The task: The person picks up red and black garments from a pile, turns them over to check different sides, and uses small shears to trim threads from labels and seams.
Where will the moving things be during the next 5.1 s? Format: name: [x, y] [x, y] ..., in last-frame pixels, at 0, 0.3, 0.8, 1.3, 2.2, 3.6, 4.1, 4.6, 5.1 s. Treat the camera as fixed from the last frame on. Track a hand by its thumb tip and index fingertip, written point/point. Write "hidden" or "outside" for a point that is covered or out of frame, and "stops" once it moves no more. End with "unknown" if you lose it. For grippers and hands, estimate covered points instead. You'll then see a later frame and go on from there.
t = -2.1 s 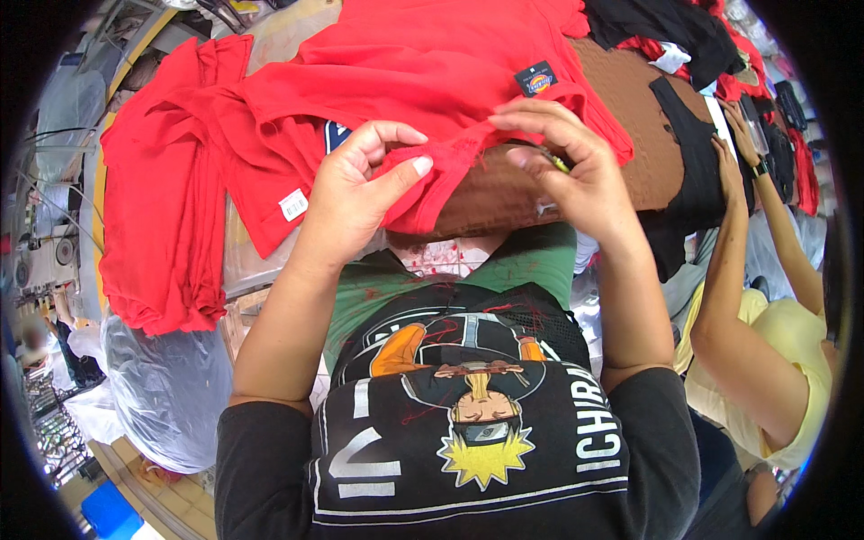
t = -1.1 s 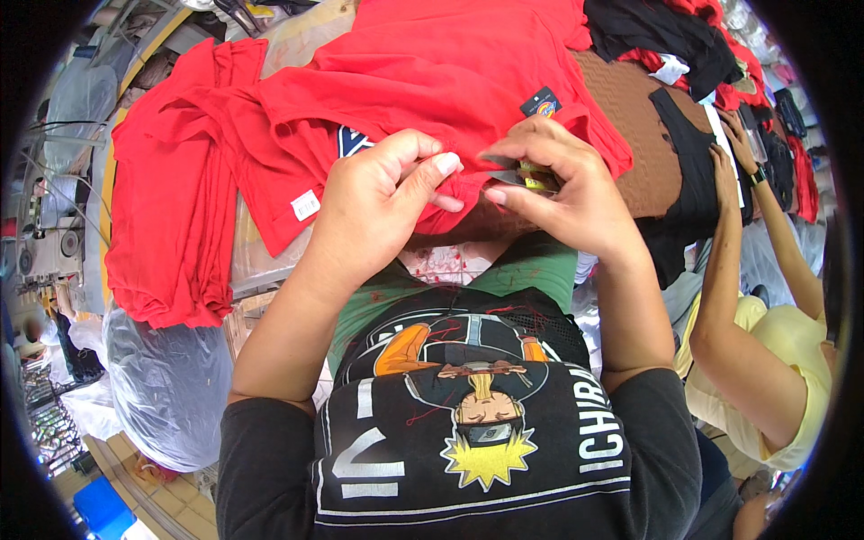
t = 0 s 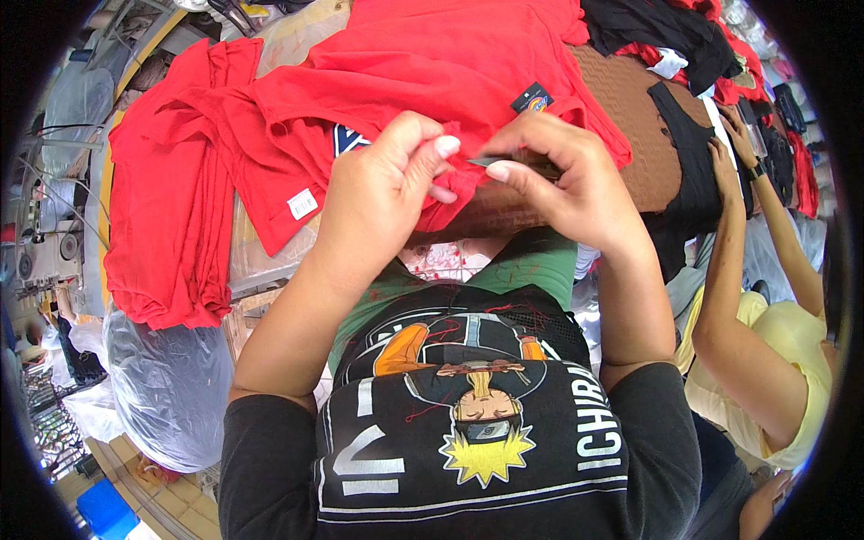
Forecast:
red sleeveless shirt: [429, 88] [428, 81] [425, 85] [424, 81] [421, 84] [423, 79] [467, 68] stops
small yellow-handled thread snips: [510, 162] [508, 161] [509, 140] [513, 146] [491, 164] [533, 121] [483, 168] [523, 153] [496, 189]
left hand: [448, 143]/[445, 140] [429, 121]/[432, 122] [451, 148]/[448, 140] [443, 132]/[443, 126] [454, 145]/[455, 134] [449, 174]/[463, 150] [451, 176]/[456, 154] [448, 162]/[450, 158] [452, 170]/[455, 167]
right hand: [495, 179]/[497, 157] [471, 169]/[470, 140] [471, 145]/[475, 130] [492, 165]/[498, 130] [489, 172]/[489, 153] [501, 130]/[494, 119] [489, 180]/[483, 151] [508, 182]/[522, 135] [501, 205]/[488, 161]

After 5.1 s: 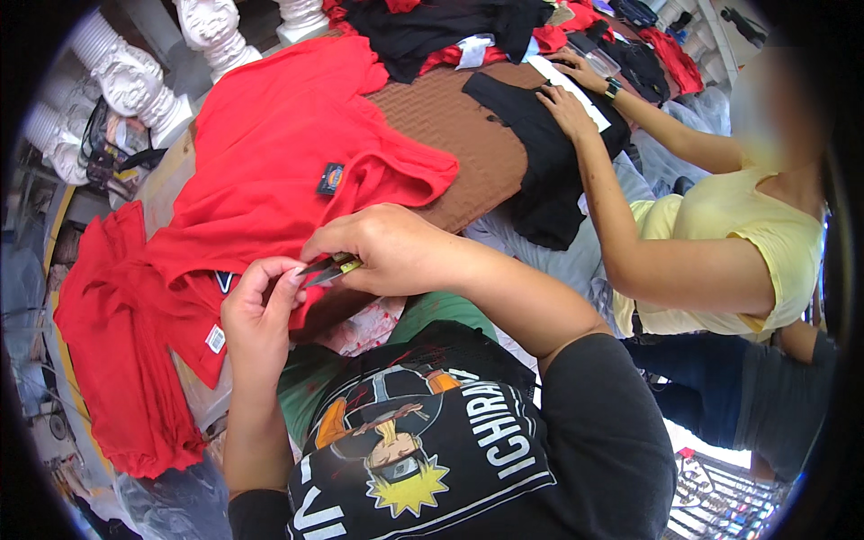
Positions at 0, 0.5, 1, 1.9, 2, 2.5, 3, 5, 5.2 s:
red sleeveless shirt: [270, 182] [234, 214] [234, 222] [254, 214] [250, 214] [241, 218] [235, 218] [225, 184] [269, 209]
small yellow-handled thread snips: [333, 269] [353, 245] [348, 248] [487, 71] [424, 172] [344, 235] [354, 247] [437, 77] [436, 97]
left hand: [294, 270]/[298, 265] [287, 251]/[297, 246] [303, 252]/[310, 248] [339, 289]/[339, 260] [319, 271]/[325, 253] [297, 275]/[297, 261] [303, 280]/[302, 264] [184, 240]/[168, 235] [283, 294]/[275, 299]
right hand: [344, 279]/[317, 250] [332, 268]/[327, 237] [343, 267]/[337, 244] [451, 96]/[451, 80] [401, 185]/[394, 172] [312, 258]/[310, 242] [331, 267]/[325, 256] [386, 89]/[376, 69] [417, 89]/[407, 68]

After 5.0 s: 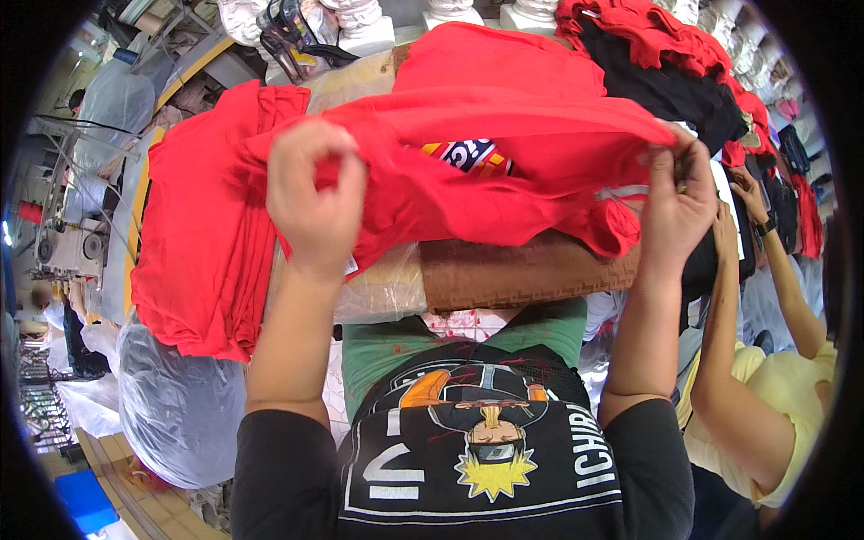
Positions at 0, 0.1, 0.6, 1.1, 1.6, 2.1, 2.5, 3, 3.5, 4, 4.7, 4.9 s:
red sleeveless shirt: [459, 135] [473, 180] [486, 196] [465, 195] [457, 197] [480, 218] [478, 202] [479, 201] [478, 207] stops
small yellow-handled thread snips: [679, 165] [656, 170] [591, 233] [582, 240] [559, 241] [603, 233] [544, 238] [540, 253] [568, 259] [524, 273] [517, 263] [525, 259]
left hand: [372, 160]/[361, 146] [450, 267]/[446, 270] [456, 232]/[456, 220] [406, 220]/[397, 199] [430, 239]/[441, 218] [436, 309]/[445, 319] [482, 267]/[491, 245] [490, 268]/[491, 255] [485, 245]/[486, 247] [488, 245]/[487, 242] [478, 242]/[477, 235] [483, 245]/[484, 240]
right hand: [633, 144]/[635, 123] [644, 153]/[644, 130] [574, 224]/[575, 204] [564, 233]/[564, 215] [541, 238]/[541, 217] [582, 226]/[582, 209] [519, 251]/[526, 234] [515, 260]/[518, 250] [538, 266]/[543, 259] [519, 283]/[528, 267] [495, 271]/[498, 256] [503, 266]/[506, 253]

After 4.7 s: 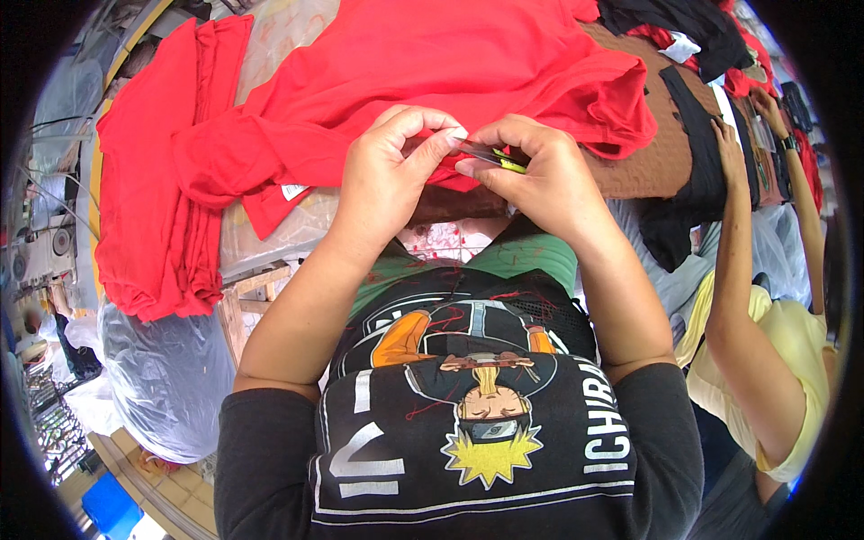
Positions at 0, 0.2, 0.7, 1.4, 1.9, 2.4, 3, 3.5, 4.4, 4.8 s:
red sleeveless shirt: [435, 88] [437, 89] [438, 90] [435, 91] [421, 88] [418, 88] [448, 89] [462, 57] [430, 54] [421, 57]
small yellow-handled thread snips: [499, 158] [509, 154] [514, 153] [513, 172] [486, 173] [476, 175] [749, 101] [524, 117] [524, 119] [536, 110]
left hand: [449, 134]/[448, 128] [455, 138]/[457, 134] [469, 165]/[468, 153] [461, 151]/[463, 150] [435, 118]/[447, 121] [438, 124]/[451, 122] [470, 196]/[486, 143] [443, 125]/[441, 88] [431, 114]/[427, 88] [433, 110]/[434, 109]
right hand: [473, 168]/[475, 151] [481, 162]/[485, 148] [493, 162]/[498, 144] [501, 179]/[515, 162] [475, 185]/[485, 164] [470, 188]/[477, 168] [734, 113]/[730, 88] [489, 119]/[493, 101] [490, 117]/[489, 92] [497, 108]/[503, 90]

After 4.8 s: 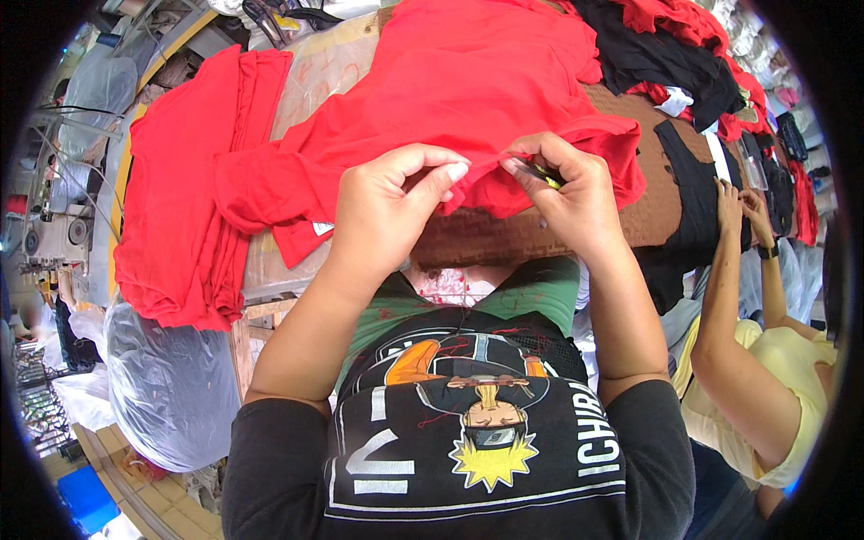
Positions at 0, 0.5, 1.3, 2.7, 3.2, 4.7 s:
small yellow-handled thread snips: [540, 173] [542, 169] [524, 191] [555, 159] [536, 187] [508, 198]
left hand: [457, 171]/[457, 170] [451, 165]/[457, 166] [500, 224]/[483, 218] [459, 193]/[469, 162] [465, 203]/[472, 162] [467, 177]/[469, 193]
right hand: [508, 170]/[514, 155] [505, 170]/[518, 160] [530, 203]/[538, 185] [518, 147]/[523, 126] [499, 191]/[501, 165] [503, 207]/[513, 190]

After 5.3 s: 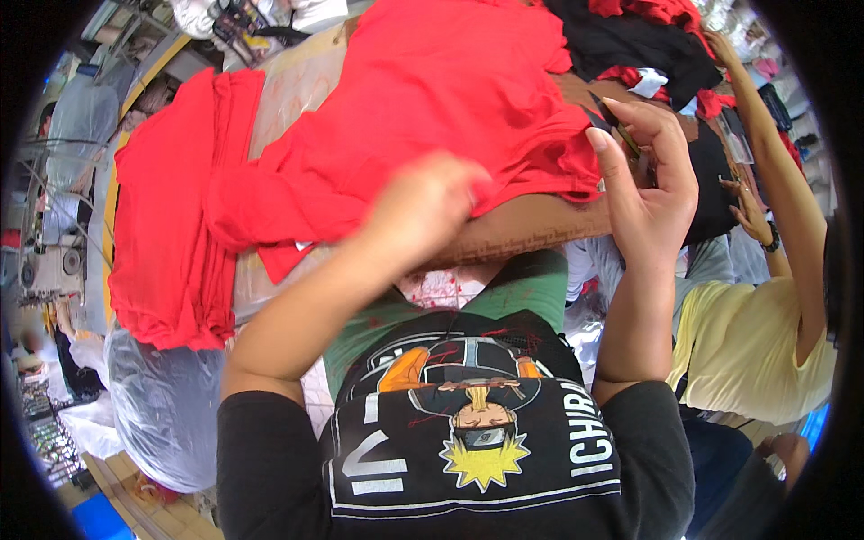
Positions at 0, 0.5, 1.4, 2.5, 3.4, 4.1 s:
red sleeveless shirt: [432, 121] [445, 131] [453, 113] [433, 139] [426, 149] [427, 153]
small yellow-handled thread snips: [621, 132] [636, 141] [669, 129] [634, 123] [495, 216] [488, 218]
left hand: [470, 197]/[469, 160] [279, 152]/[279, 142] [324, 19]/[355, 1] [402, 156]/[405, 115] [421, 203]/[440, 182] [426, 209]/[435, 185]
right hand: [593, 130]/[612, 106] [608, 127]/[622, 117] [669, 79]/[660, 84] [593, 107]/[599, 87] [484, 230]/[493, 199] [484, 235]/[487, 205]

